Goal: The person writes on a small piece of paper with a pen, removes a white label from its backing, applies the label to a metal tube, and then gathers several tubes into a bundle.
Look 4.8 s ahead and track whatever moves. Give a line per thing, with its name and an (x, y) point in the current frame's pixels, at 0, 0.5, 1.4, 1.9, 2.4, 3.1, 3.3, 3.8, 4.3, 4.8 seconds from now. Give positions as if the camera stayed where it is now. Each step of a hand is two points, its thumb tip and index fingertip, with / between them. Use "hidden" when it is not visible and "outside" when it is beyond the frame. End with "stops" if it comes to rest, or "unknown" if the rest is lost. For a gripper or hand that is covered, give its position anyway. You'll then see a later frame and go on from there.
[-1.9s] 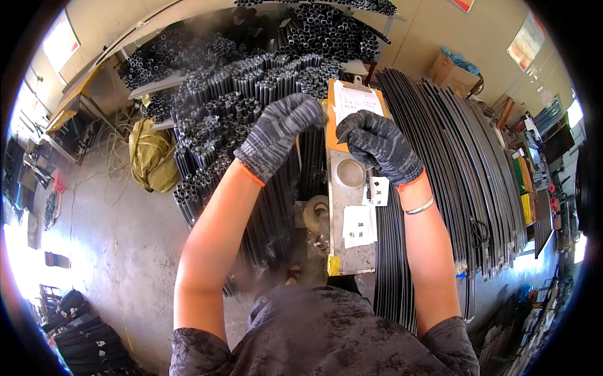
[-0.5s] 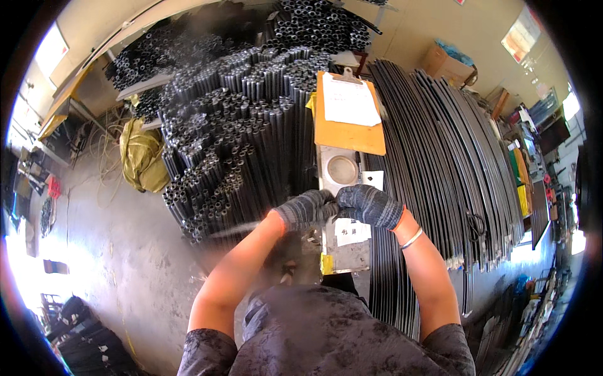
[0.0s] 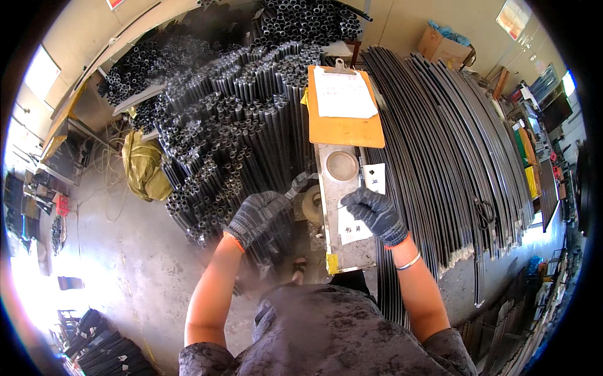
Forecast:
clear plastic tie strip: (301, 180) (306, 194) (293, 182) (284, 175) (325, 215) (377, 266) (416, 270) (388, 287) (387, 284) (385, 277)
small metal blade: hidden hidden (404, 141) (347, 130) stops
left hand: (286, 204)/(288, 204) (297, 232)/(303, 224) (326, 214)/(329, 210) (274, 208)/(279, 202) (269, 262)/(275, 246) (317, 267)/(319, 260) (329, 259)/(334, 256) (342, 218)/(334, 194) (334, 206)/(332, 203) (340, 203)/(336, 201)
right hand: (350, 208)/(346, 203) (313, 198)/(316, 196) (407, 148)/(405, 153) (335, 163)/(331, 149) (377, 197)/(377, 209) (416, 254)/(433, 237) (341, 264)/(345, 247) (403, 264)/(402, 257) (404, 258)/(404, 255) (387, 244)/(389, 243)

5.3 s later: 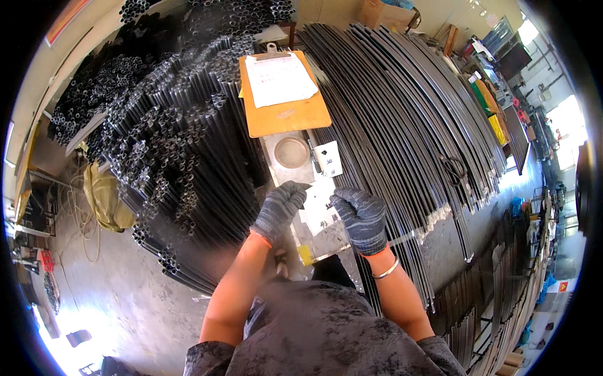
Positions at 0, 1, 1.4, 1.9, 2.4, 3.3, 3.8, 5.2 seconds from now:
clear plastic tie strip: (392, 243) (364, 250) hidden hidden hidden (340, 254) hidden (205, 225)
white paper label with handwriting: (319, 202) (261, 223) (270, 234) (272, 243) (266, 242) (237, 242) (238, 246) (302, 220)
left hand: (304, 194)/(307, 191) (263, 213)/(258, 199) (254, 216)/(248, 205) (266, 232)/(264, 216) (254, 221)/(257, 213) (230, 225)/(232, 218) (228, 239)/(228, 223) (179, 227)/(182, 222)
right hand: (335, 201)/(339, 195) (269, 220)/(268, 213) (263, 214)/(258, 200) (264, 228)/(277, 219) (257, 226)/(272, 220) (245, 234)/(243, 226) (245, 237)/(245, 228) (303, 222)/(306, 215)

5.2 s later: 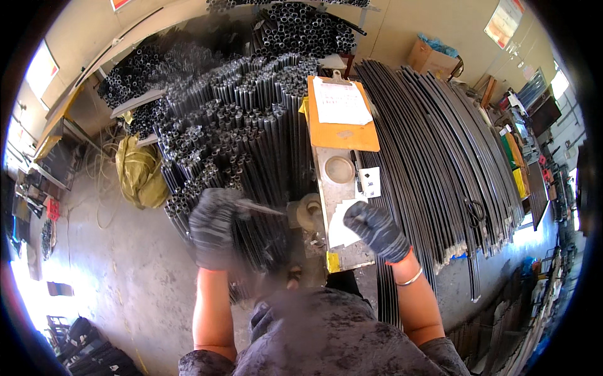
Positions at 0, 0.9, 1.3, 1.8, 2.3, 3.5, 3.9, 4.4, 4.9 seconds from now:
clear plastic tie strip: (259, 207) (333, 228) (322, 223) (324, 237) (310, 237) (304, 257) (358, 266) (320, 260) (390, 251)
white paper label with handwriting: (345, 222) (338, 225) (309, 210) (322, 222) (314, 219) (310, 205) (292, 197) (325, 213) (409, 246)
left hand: (234, 202)/(237, 198) (326, 232)/(326, 225) (317, 227)/(320, 235) (323, 253)/(329, 239) (313, 228)/(309, 220) (309, 230)/(307, 228) (290, 214)/(291, 213) (326, 234)/(321, 232) (347, 217)/(351, 204)
right hand: (344, 224)/(348, 219) (341, 224)/(342, 222) (331, 218)/(336, 216) (334, 224)/(332, 220) (315, 235)/(315, 221) (319, 242)/(318, 234) (381, 228)/(380, 214) (327, 241)/(323, 226) (421, 263)/(421, 259)

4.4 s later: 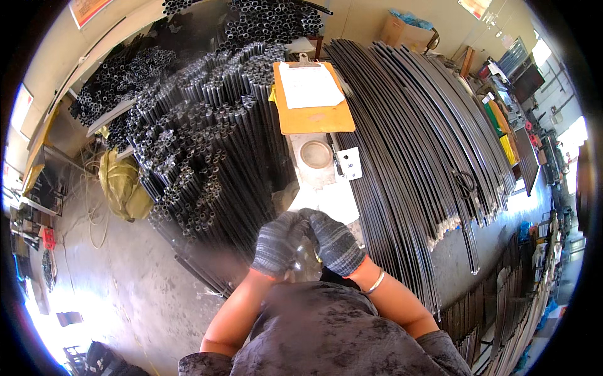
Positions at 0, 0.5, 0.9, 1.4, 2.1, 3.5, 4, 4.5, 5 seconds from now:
clear plastic tie strip: (306, 252) (381, 233) (426, 243) (412, 244) (409, 243) (392, 229) (395, 232) (401, 228) (392, 224)
white paper label with handwriting: (305, 203) (400, 226) (432, 236) (424, 227) (419, 233) (400, 226) (398, 231) (391, 219) (374, 220)
white paper label with handwriting: (349, 164) (349, 164) (350, 163) (348, 154) (333, 146) (338, 199) (342, 210) (339, 207) (336, 204)
left hand: (308, 224)/(303, 223) (330, 203)/(333, 189) (353, 183)/(345, 156) (342, 171)/(343, 150) (332, 154)/(322, 138) (333, 206)/(327, 196) (348, 235)/(352, 197) (346, 231)/(353, 196) (334, 218)/(327, 205)
right hand: (312, 232)/(304, 216) (414, 243)/(413, 239) (428, 265)/(427, 258) (424, 253)/(423, 251) (419, 260)/(419, 256) (405, 245)/(405, 243) (405, 248)/(406, 245) (405, 236)/(398, 238) (393, 231)/(389, 228)

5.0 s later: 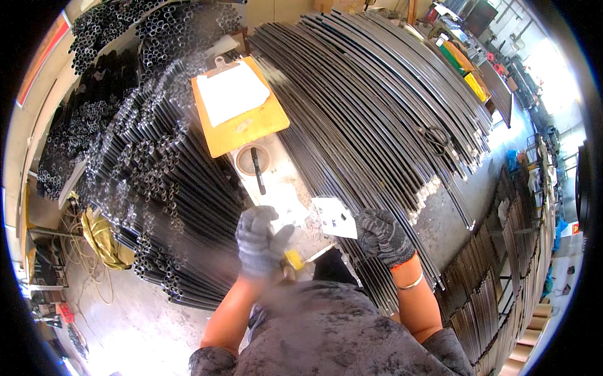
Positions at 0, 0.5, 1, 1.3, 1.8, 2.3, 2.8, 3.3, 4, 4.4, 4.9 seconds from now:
clear plastic tie strip: (356, 216) (344, 240) (350, 235) (351, 235) (331, 227) (344, 230) (325, 242) (305, 254) (372, 229) (368, 216) (342, 238)
white paper label with handwriting: (335, 217) (322, 243) (323, 253) (321, 252) (322, 242) (325, 253) (333, 260) (332, 274) (346, 260) (344, 251) (341, 255)
left hand: (291, 229)/(278, 218) (319, 277)/(329, 238) (323, 276)/(341, 227) (324, 273)/(335, 228) (331, 254)/(330, 236) (324, 227)/(328, 228) (327, 239)/(331, 236) (326, 257)/(332, 256) (326, 239)/(331, 232) (327, 235)/(326, 224) (326, 225)/(332, 220)
right hand: (359, 224)/(355, 222) (335, 262)/(330, 250) (345, 265)/(333, 250) (348, 270)/(333, 259) (336, 259)/(336, 240) (353, 231)/(357, 214) (332, 268)/(313, 242) (351, 230)/(337, 233) (362, 230)/(366, 215) (360, 221)/(362, 216) (347, 237)/(355, 223)

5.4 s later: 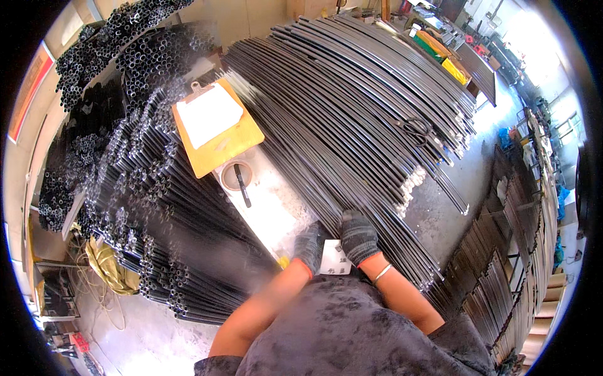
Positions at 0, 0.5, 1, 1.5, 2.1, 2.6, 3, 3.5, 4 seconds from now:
clear plastic tie strip: (351, 226) (368, 212) (361, 211) (370, 207) (381, 203) (357, 216) (350, 220) (357, 203) (368, 198)
white paper label with handwriting: (334, 258) (348, 257) (355, 245) (371, 240) (372, 239) hidden hidden hidden hidden
bundle of long thin dark metal tubes: (311, 188) (315, 186) (311, 180) (319, 173) (318, 172) (314, 169) (312, 169) (311, 168) (313, 173)
left hand: (325, 220)/(338, 220) (325, 223)/(336, 226) (332, 224)/(338, 223) (354, 226)/(358, 221) (344, 212)/(348, 203) (356, 206)/(354, 186) (346, 202)/(346, 190) (350, 205)/(346, 192) (351, 196)/(348, 199)
right hand: (340, 225)/(344, 219) (350, 224)/(346, 218) (350, 215)/(347, 212) (360, 233)/(349, 225) (367, 222)/(357, 216) (358, 207)/(353, 192) (367, 199)/(363, 197) (372, 189)/(364, 188) (372, 184)/(364, 184)

